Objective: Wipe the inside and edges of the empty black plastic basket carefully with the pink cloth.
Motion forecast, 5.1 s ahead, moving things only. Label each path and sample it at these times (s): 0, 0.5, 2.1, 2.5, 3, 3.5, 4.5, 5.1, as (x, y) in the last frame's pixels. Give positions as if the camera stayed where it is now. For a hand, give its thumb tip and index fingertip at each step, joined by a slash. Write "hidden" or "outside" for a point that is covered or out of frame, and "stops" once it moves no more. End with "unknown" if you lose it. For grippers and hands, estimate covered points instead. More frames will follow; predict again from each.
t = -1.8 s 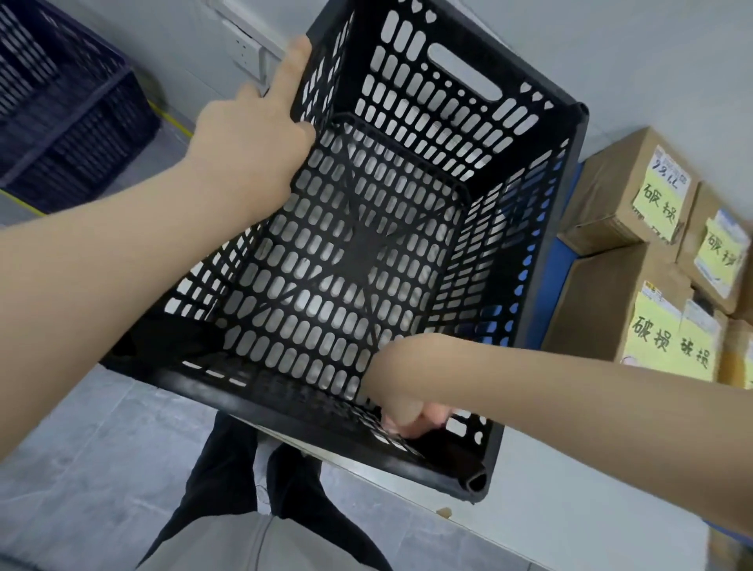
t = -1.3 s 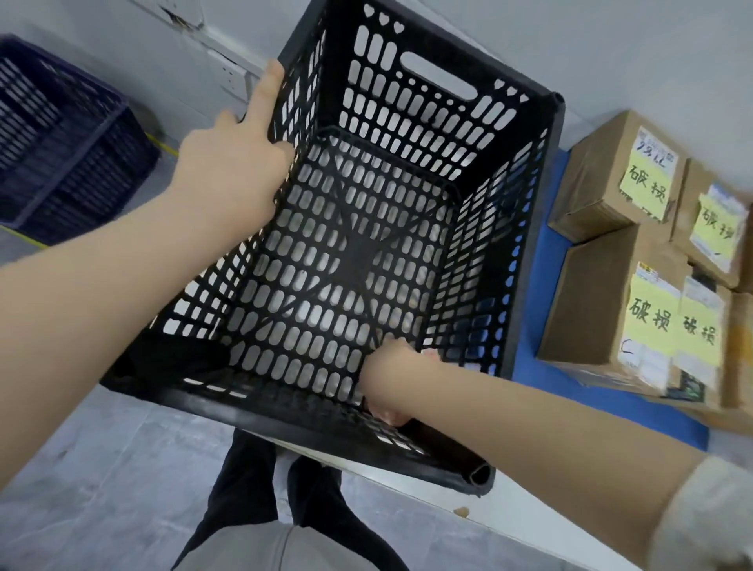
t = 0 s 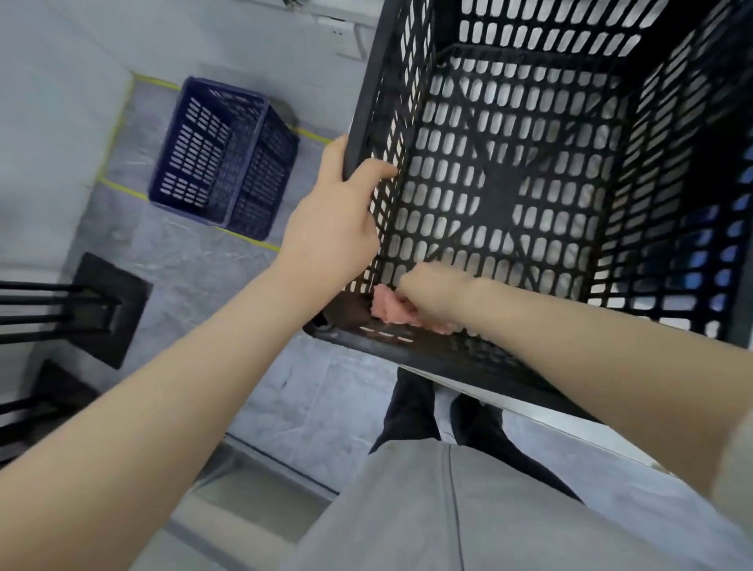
black plastic basket: (524, 165) (519, 174) (522, 182) (523, 182) (523, 184) (528, 177) (528, 179) (527, 183)
pink cloth: (400, 310) (399, 314) (496, 338) (470, 332) (433, 324) (389, 313) (450, 326) (486, 336)
left hand: (354, 208)/(391, 169) (352, 211)/(375, 176) (351, 207)/(371, 183) (353, 205)/(371, 182) (353, 207)/(371, 186) stops
right hand: (422, 304)/(416, 310) (439, 310)/(432, 325) (481, 326)/(517, 340) unknown

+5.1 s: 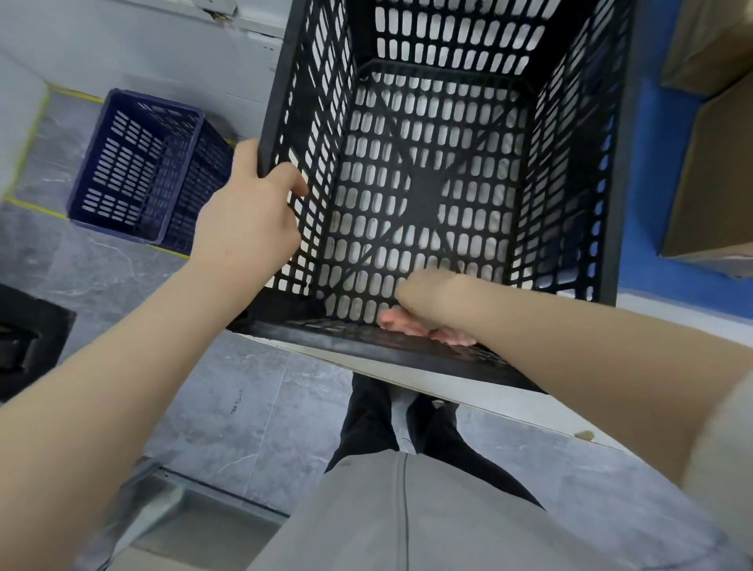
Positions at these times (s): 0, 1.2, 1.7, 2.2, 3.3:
black plastic basket: (435, 177) (435, 179) (452, 138) (450, 140) (444, 161)
pink cloth: (418, 326) hidden outside outside (352, 140)
left hand: (274, 204)/(291, 188) (280, 213)/(293, 194) (291, 214)/(306, 164) (283, 255)/(306, 209) (282, 218)/(297, 190)

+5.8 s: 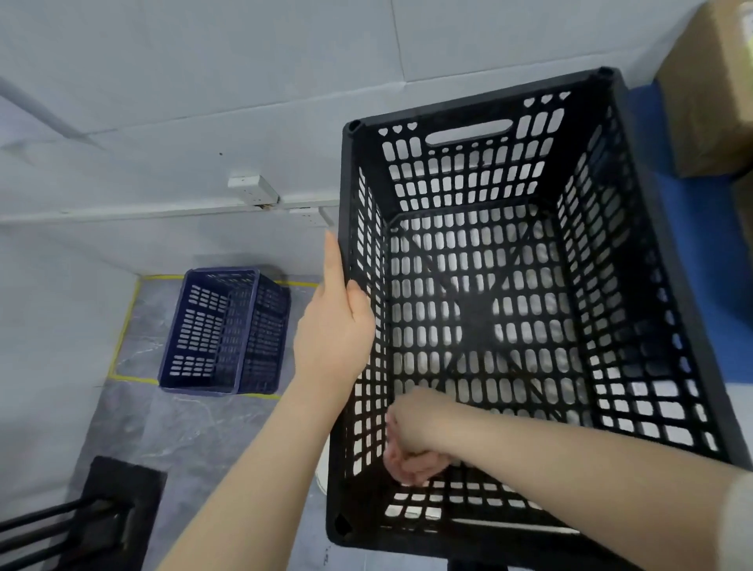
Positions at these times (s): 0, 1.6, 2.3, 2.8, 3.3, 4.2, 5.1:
black plastic basket: (500, 318) (496, 314) (492, 317) (496, 321) (495, 318) (481, 316) (482, 327)
pink cloth: (409, 459) (391, 285) (391, 443) (404, 491) (430, 455) (392, 253) (376, 340)
left hand: (350, 280)/(326, 225) (351, 272)/(334, 226) (362, 276)/(344, 225) (362, 276)/(347, 230) (364, 280)/(350, 233) (368, 305)/(351, 233) (369, 395)/(337, 309)
right hand: (411, 420)/(409, 402) (397, 273)/(385, 258) (371, 406)/(357, 397) (380, 463)/(377, 467) (400, 440)/(416, 448) (388, 239)/(382, 239) (368, 348)/(352, 325)

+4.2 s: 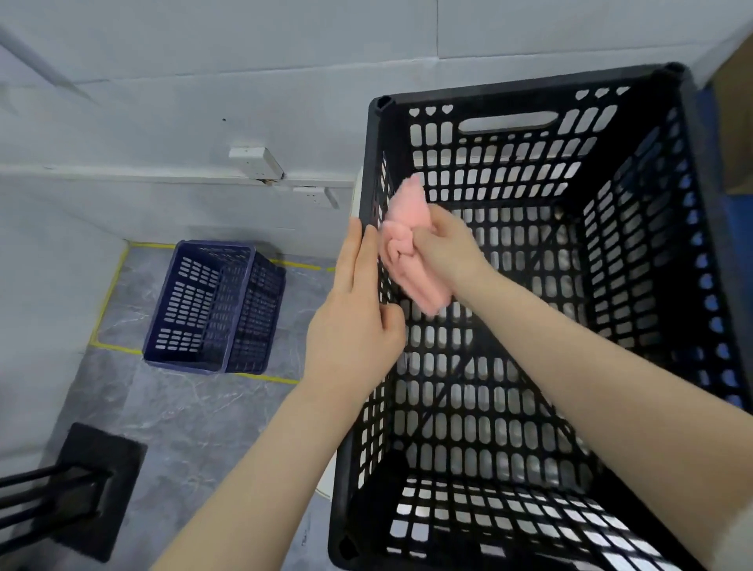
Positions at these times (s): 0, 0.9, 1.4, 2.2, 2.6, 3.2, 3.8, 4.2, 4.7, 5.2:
black plastic basket: (512, 330) (519, 345) (521, 343) (530, 343) (521, 337) (517, 328) (512, 325) (519, 332) (522, 339) (526, 337)
pink cloth: (411, 247) (390, 343) (409, 485) (413, 518) (431, 472) (351, 131) (389, 245) (400, 326) (383, 391) (400, 524)
left hand: (385, 306)/(374, 223) (384, 408)/(355, 310) (391, 385)/(354, 308) (393, 392)/(355, 308) (392, 394)/(354, 309) (384, 400)/(349, 307) (383, 403)/(351, 307) (385, 403)/(352, 308) (407, 395)/(359, 306) (409, 394)/(357, 308)
right hand: (407, 232)/(401, 231) (380, 350)/(365, 326) (369, 436)/(361, 424) (365, 482)/(375, 486) (402, 436)/(407, 436) (382, 148)/(362, 106) (394, 230)/(385, 233) (404, 309)/(396, 311) (370, 409)/(358, 373) (366, 478)/(340, 424)

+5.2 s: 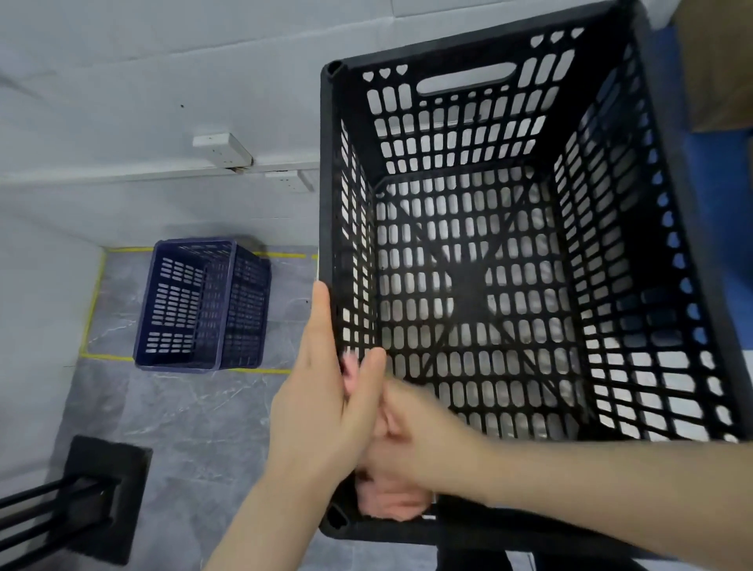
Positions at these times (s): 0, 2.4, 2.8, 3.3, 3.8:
pink cloth: (388, 485) (582, 429) (593, 361) (591, 395) (589, 427)
left hand: (382, 357)/(324, 278) (388, 343)/(329, 280) (400, 351)/(336, 282) (374, 342)/(341, 274) (372, 345)/(343, 278)
right hand: (353, 445)/(322, 397) (555, 431)/(582, 441) (576, 346)/(573, 351) unknown

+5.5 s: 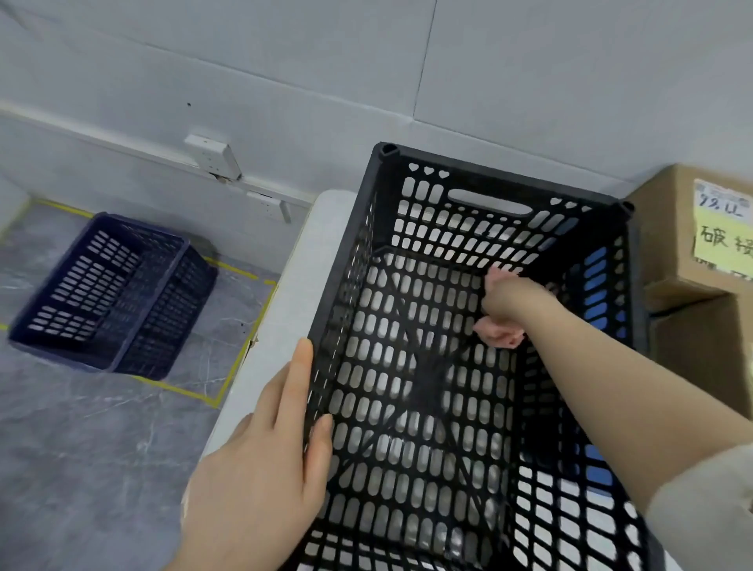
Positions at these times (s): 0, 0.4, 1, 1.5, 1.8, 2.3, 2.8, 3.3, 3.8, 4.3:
black plastic basket: (453, 383) (457, 390) (451, 378) (458, 380) (458, 385) (459, 387) (458, 391) (458, 395) (461, 397) (459, 405)
pink cloth: (498, 320) (401, 283) (388, 257) (353, 458) (403, 258) (364, 520) (436, 291) (435, 504) (464, 312) (469, 561)
left hand: (326, 423)/(310, 350) (348, 363)/(332, 288) (349, 363)/(336, 290) (351, 364)/(333, 290) (348, 363)/(335, 292) (349, 367)/(333, 291) (347, 365)/(332, 294) stops
right hand: (483, 300)/(487, 304) (411, 283)/(419, 254) (392, 280)/(387, 260) (385, 439)/(362, 440) (436, 287)/(408, 263) (416, 546)/(379, 542) (466, 321)/(428, 279) (438, 530)/(446, 504) (478, 325)/(469, 316) (422, 537)/(433, 554)

